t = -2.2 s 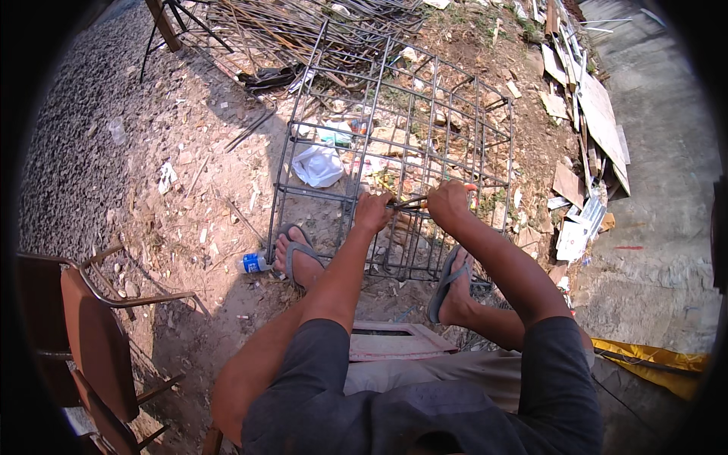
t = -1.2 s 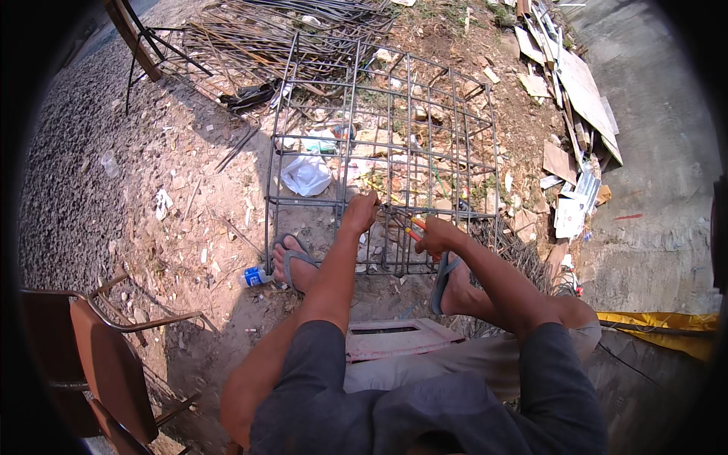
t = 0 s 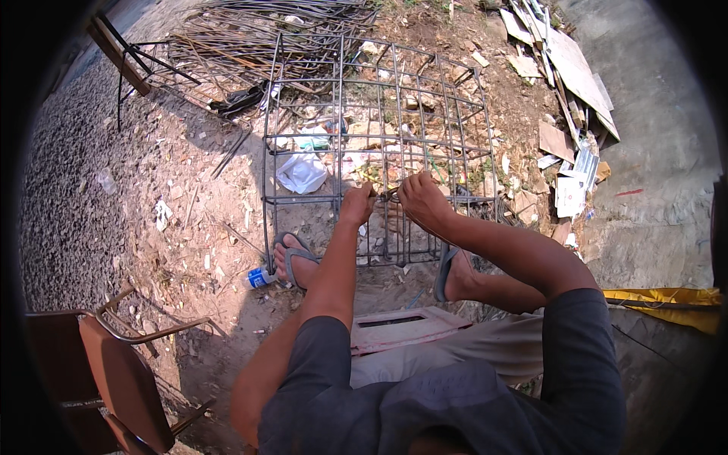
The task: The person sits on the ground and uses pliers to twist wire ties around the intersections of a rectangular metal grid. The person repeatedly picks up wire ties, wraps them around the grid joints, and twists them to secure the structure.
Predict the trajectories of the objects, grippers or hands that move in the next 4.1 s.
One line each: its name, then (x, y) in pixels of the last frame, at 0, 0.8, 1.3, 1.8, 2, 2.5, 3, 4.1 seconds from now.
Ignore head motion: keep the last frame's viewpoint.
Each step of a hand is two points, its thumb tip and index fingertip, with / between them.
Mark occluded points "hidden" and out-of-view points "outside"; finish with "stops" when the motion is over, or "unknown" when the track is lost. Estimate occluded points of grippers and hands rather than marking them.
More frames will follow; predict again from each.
orange-handled pliers: (398, 193) (408, 206) (403, 207) (402, 201) (404, 219) (400, 208) (398, 229) (395, 237)
right hand: (414, 201)/(413, 189) (419, 222)/(425, 203) (407, 220)/(425, 225) (418, 228)/(416, 215) (401, 231)/(400, 231) (408, 223)/(414, 218) (395, 236)/(386, 244) (401, 228)/(393, 239)

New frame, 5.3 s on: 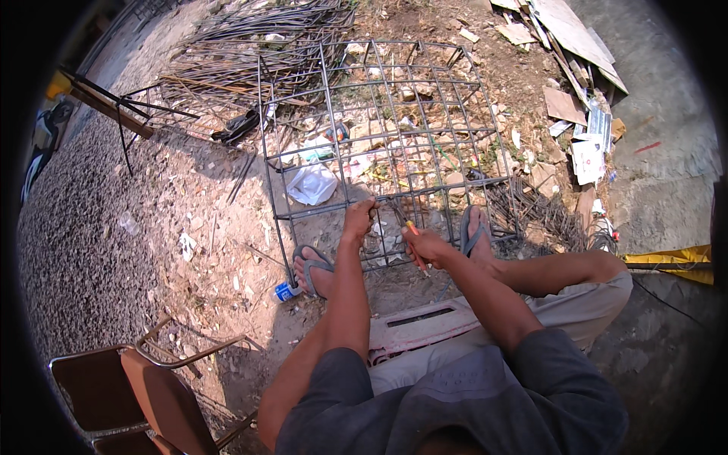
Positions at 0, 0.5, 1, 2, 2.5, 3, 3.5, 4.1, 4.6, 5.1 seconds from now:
orange-handled pliers: (412, 233) (400, 235) (409, 235) (406, 244) (419, 222) (411, 221) (419, 229) (431, 246) (402, 256) (454, 230)
left hand: (374, 198)/(379, 208) (379, 208)/(376, 212) (370, 207)/(371, 211) (385, 250)/(389, 247) (404, 253)/(399, 255) (401, 259)/(395, 260) (399, 258)/(394, 257) (411, 234)/(408, 238) (388, 236)/(394, 235) (413, 270)/(398, 255)
right hand: (405, 232)/(405, 242) (406, 226)/(394, 242) (410, 240)/(396, 241) (403, 255)/(399, 254) (423, 233)/(423, 227) (417, 231)/(417, 224) (419, 243)/(422, 235) (433, 258)/(438, 253) (403, 260)/(399, 265) (443, 235)/(443, 233)

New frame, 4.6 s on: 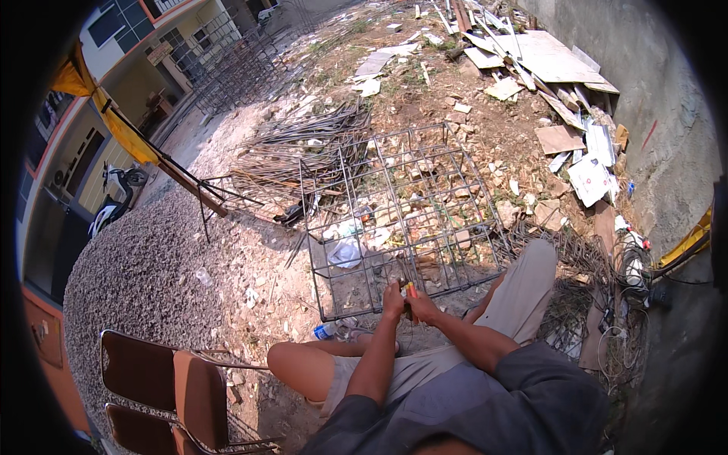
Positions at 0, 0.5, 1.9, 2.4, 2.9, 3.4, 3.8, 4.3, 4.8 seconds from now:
rectangular steel rebar cage: (400, 218) (400, 218) (407, 208) (393, 212) (400, 204) (410, 191) (431, 188) (396, 170) (427, 156)
orange-handled pliers: (411, 291) (462, 271) (489, 208) (502, 96) (518, 109) (529, 95) (564, 110) (513, 74) (572, 108)
left hand: (399, 276)/(408, 278) (429, 308)/(417, 297) (440, 246)/(408, 254) (416, 150)/(371, 169) (430, 141)/(387, 157) (451, 124)/(410, 138) (505, 124)/(457, 134) (271, 166)/(241, 171) (300, 107)/(295, 136)
right hand: (410, 293)/(409, 299) (452, 276)/(453, 276) (475, 210)/(473, 210) (481, 100)/(474, 103) (502, 101)/(498, 106) (516, 90)/(511, 99) (549, 97)/(547, 101) (495, 69)/(493, 75) (559, 97)/(560, 104)

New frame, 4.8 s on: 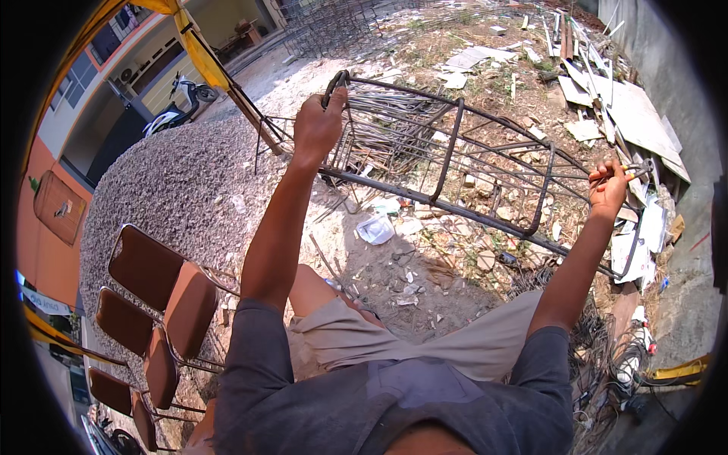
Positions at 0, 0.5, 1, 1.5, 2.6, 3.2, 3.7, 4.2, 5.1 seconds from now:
rectangular steel rebar cage: (469, 168) (536, 184) (503, 206) (423, 170) (493, 162) (476, 155) (472, 129) (479, 128) (509, 133)
orange-handled pliers: (623, 174) (643, 228) (632, 175) (611, 125) (687, 165) (660, 141) (643, 101) (639, 92) (659, 103)
left hand: (345, 89)/(336, 114) (464, 54)/(437, 76) (376, 140)/(371, 164) (256, 156)/(264, 167) (332, 77)/(330, 92) (340, 75)/(330, 86) (348, 46)/(337, 53) (476, 83)/(465, 56) (509, 88)/(492, 79)
right hand: (614, 158)/(613, 165) (639, 209)/(636, 210) (622, 157)/(617, 159) (596, 130)/(594, 133) (674, 171)/(669, 175) (655, 157)/(653, 160) (640, 118)/(640, 124) (636, 105)/(634, 111) (655, 117)/(660, 122)

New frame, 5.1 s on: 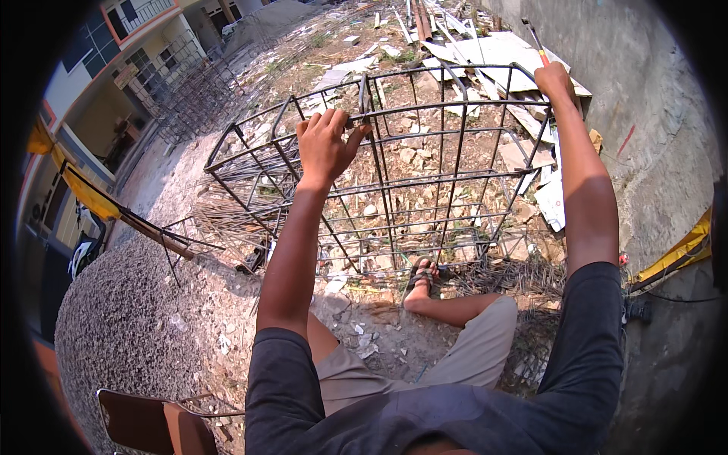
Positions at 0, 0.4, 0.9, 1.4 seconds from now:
rectangular steel rebar cage: (384, 173) (379, 180) (371, 188) (367, 189)
orange-handled pliers: (541, 53) (602, 124) (518, 279) (427, 207)
left hand: (367, 128)/(345, 127) (365, 129)/(341, 125) (354, 136)/(344, 116) (356, 145)/(339, 132)
right hand: (542, 71)/(549, 73) (591, 130)/(595, 132) (508, 285)/(516, 290) (426, 220)/(430, 223)

